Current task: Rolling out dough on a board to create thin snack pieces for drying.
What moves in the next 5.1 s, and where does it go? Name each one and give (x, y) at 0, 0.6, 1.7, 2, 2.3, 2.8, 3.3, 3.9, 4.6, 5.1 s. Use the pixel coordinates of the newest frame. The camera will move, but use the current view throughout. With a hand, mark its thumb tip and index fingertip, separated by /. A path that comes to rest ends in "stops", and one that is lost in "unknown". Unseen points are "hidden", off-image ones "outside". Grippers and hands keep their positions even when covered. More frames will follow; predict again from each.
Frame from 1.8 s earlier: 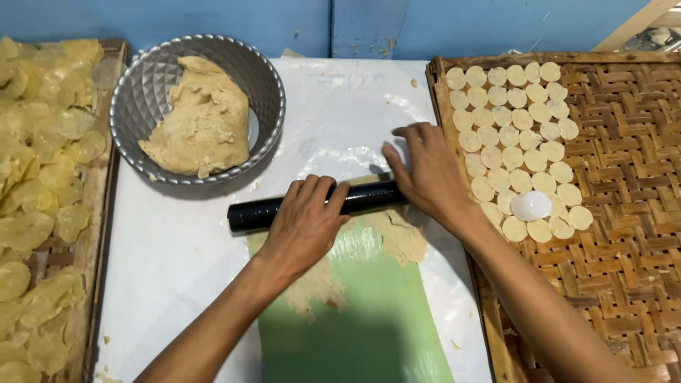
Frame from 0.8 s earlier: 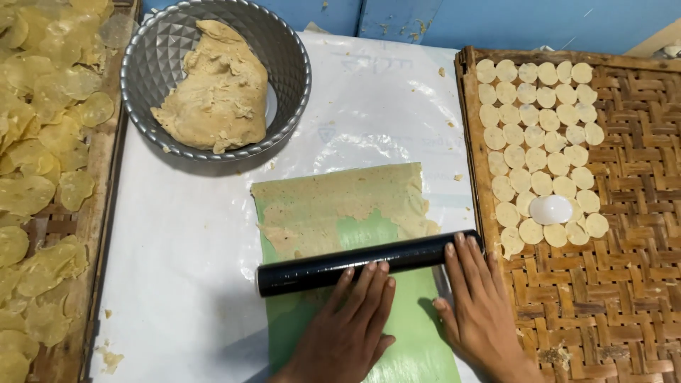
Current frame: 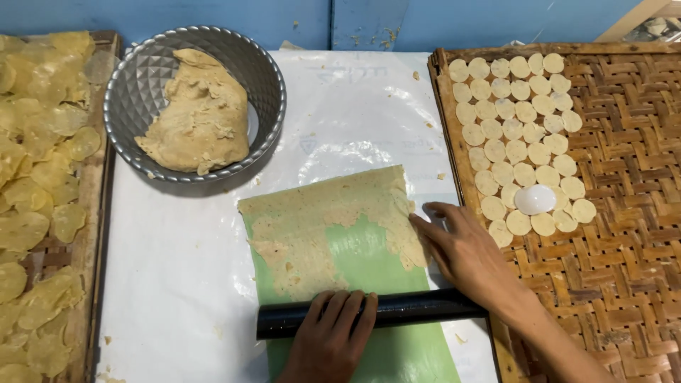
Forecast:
black rolling pin: (372, 312) (339, 194) (366, 272) (367, 277) (369, 294) (333, 316) (331, 309) (334, 307) (341, 218) (336, 198)
small dough scrap: hidden hidden (428, 242) (426, 248) (416, 249) (409, 254) (423, 218) (393, 206) hidden hidden
left hand: (360, 317)/(374, 296) (344, 207)/(340, 178) (351, 283)/(365, 266) (364, 291)/(366, 263) (366, 301)/(379, 287) (312, 320)/(336, 305) (311, 311)/(334, 294) (313, 311)/(337, 290) (316, 231)/(344, 200) (349, 189)/(320, 150)
right hand: (423, 241)/(412, 217) (383, 153)/(390, 125) (442, 260)/(452, 244) (439, 264)/(434, 244) (450, 245)/(446, 237) (415, 268)/(413, 234) (442, 227)/(436, 210) (400, 210)/(401, 197) (400, 183)/(403, 170) (385, 134)/(396, 104)

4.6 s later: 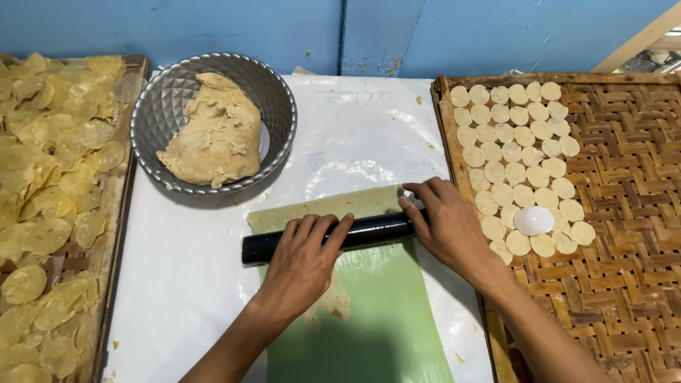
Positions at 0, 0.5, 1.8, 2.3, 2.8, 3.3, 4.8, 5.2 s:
black rolling pin: (346, 234) (341, 214) (324, 204) (326, 180) (346, 219) (350, 230) (339, 268) (334, 263)
light green plastic sheet: (353, 293) (353, 293) (353, 293) (353, 293) (353, 293) (353, 293) (353, 293) (336, 307)
thin rolled-out dough: (346, 207) (346, 207) (346, 207) (346, 207) (346, 207) (346, 207) (346, 207) (321, 225)
left hand: (321, 246)/(349, 216) (354, 205)/(327, 169) (338, 199)/(317, 172) (333, 191)/(308, 170) (351, 235)/(330, 211) (369, 255)/(341, 208) (340, 289)/(328, 258) (334, 280)/(324, 250)
right hand: (403, 202)/(406, 189) (389, 155)/(400, 126) (376, 146)/(379, 120) (380, 89)/(378, 84) (380, 156)/(391, 132) (400, 194)/(403, 155) (455, 291)/(470, 269) (413, 373)/(427, 342)

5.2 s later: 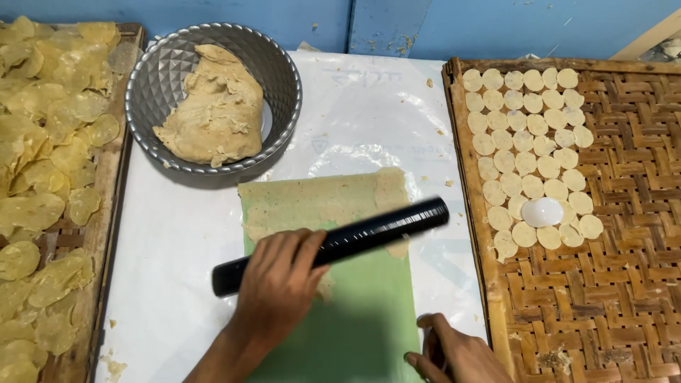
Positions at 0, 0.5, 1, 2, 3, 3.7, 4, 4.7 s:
black rolling pin: (332, 246) (345, 248) (329, 208) (332, 176) (330, 237) (322, 172) (323, 166) (337, 152)
thin rolled-out dough: (319, 205) (286, 236) stops
left hand: (331, 263)/(322, 232) (342, 261)/(342, 227) (331, 167)/(313, 125) (342, 191)/(326, 157) (340, 248)/(333, 213) (340, 188)/(333, 154) (338, 166)/(328, 140) (362, 158)/(330, 135)
right hand: (407, 356)/(422, 326) (403, 261)/(405, 220) (376, 160)/(384, 121) (411, 192)/(411, 168) (401, 246)/(403, 205) (380, 117)/(401, 98) (395, 76)/(401, 74) (426, 106)/(404, 112)

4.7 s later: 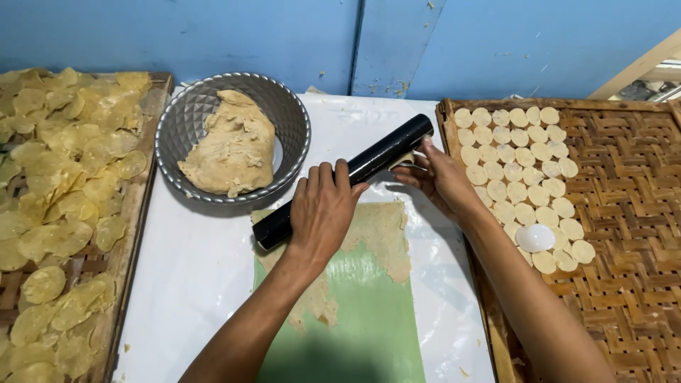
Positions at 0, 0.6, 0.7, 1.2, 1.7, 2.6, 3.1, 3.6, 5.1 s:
black rolling pin: (346, 180) (304, 196) (265, 216) (277, 257) (287, 242) (291, 269) (297, 300) (277, 244) (298, 265)
light green plastic sheet: (338, 296) (338, 296) (338, 296) (338, 296) (338, 296) (338, 296) (338, 296) (338, 296) (362, 298)
small dough scrap: (404, 160) (406, 217) (394, 235) (360, 239) hidden hidden hidden hidden hidden
left hand: (368, 185)/(339, 164) (280, 233)/(276, 226) (242, 259)/(243, 250) (264, 296)/(258, 272) (310, 255)/(301, 226) (334, 347)/(307, 282) (324, 312)/(314, 299) (309, 251)/(310, 223) (319, 281)/(306, 242)
right hand: (425, 139)/(405, 144) (410, 215)/(403, 207) (401, 236)/(391, 228) (366, 244)/(362, 231) (370, 198)/(373, 173) (352, 311)/(364, 252) (427, 283)/(400, 265) (329, 189)/(346, 160) outside/(368, 365)

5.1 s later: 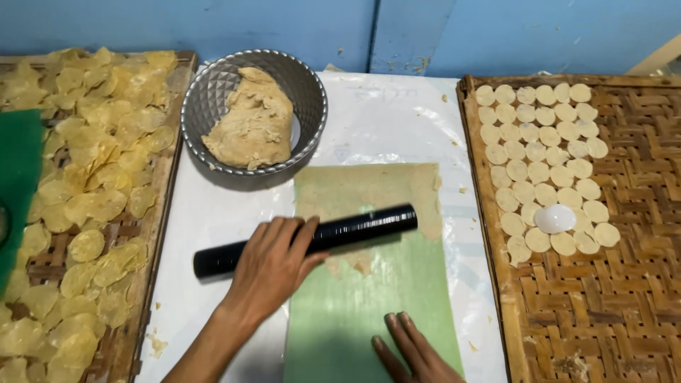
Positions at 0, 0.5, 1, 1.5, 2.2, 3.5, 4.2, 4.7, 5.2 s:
black rolling pin: (306, 240) (329, 193) (331, 212) (333, 259) (345, 200) (327, 192) (330, 234) (335, 264) (331, 206)
left hand: (327, 257)/(315, 218) (354, 207)/(344, 177) (363, 215)/(346, 174) (358, 288)/(347, 250) (375, 207)/(356, 171) (334, 207)/(323, 180) (368, 312)/(346, 248) (341, 274)/(334, 247) (351, 205)/(334, 172)
right hand: (377, 382)/(372, 340) (391, 155)/(395, 130) (372, 195)/(392, 154) (385, 311)/(395, 267) (386, 146)/(408, 122) (362, 143)/(380, 121) (381, 265)/(392, 219) (450, 226)/(434, 218) (366, 156)/(386, 124)

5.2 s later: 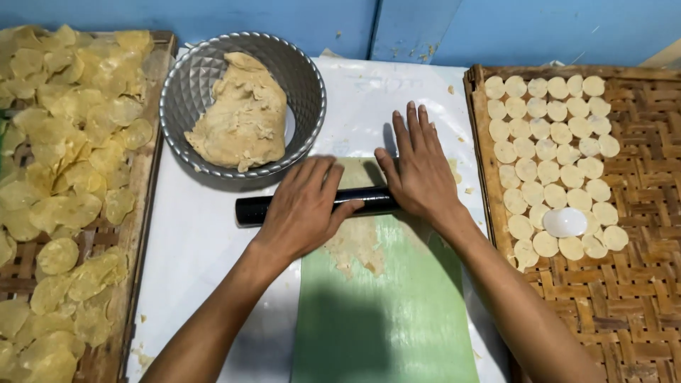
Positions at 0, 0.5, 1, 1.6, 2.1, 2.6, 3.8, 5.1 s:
black rolling pin: (337, 204) (349, 266) (342, 253) (353, 234) (357, 281) (284, 279) (291, 271) (257, 258)
left hand: (359, 203)/(340, 168) (369, 332)/(358, 279) (348, 266)/(344, 233) (375, 268)/(344, 205) (344, 299)/(333, 265) (282, 295)/(261, 273) (288, 290)/(267, 266) (254, 290)/(225, 266)
right hand: (374, 151)/(395, 117) (398, 306)/(413, 252) (418, 227)/(418, 194) (389, 226)/(411, 174) (355, 371)/(347, 341) (291, 203)/(280, 161) (269, 126)/(223, 101) (379, 209)/(378, 190)

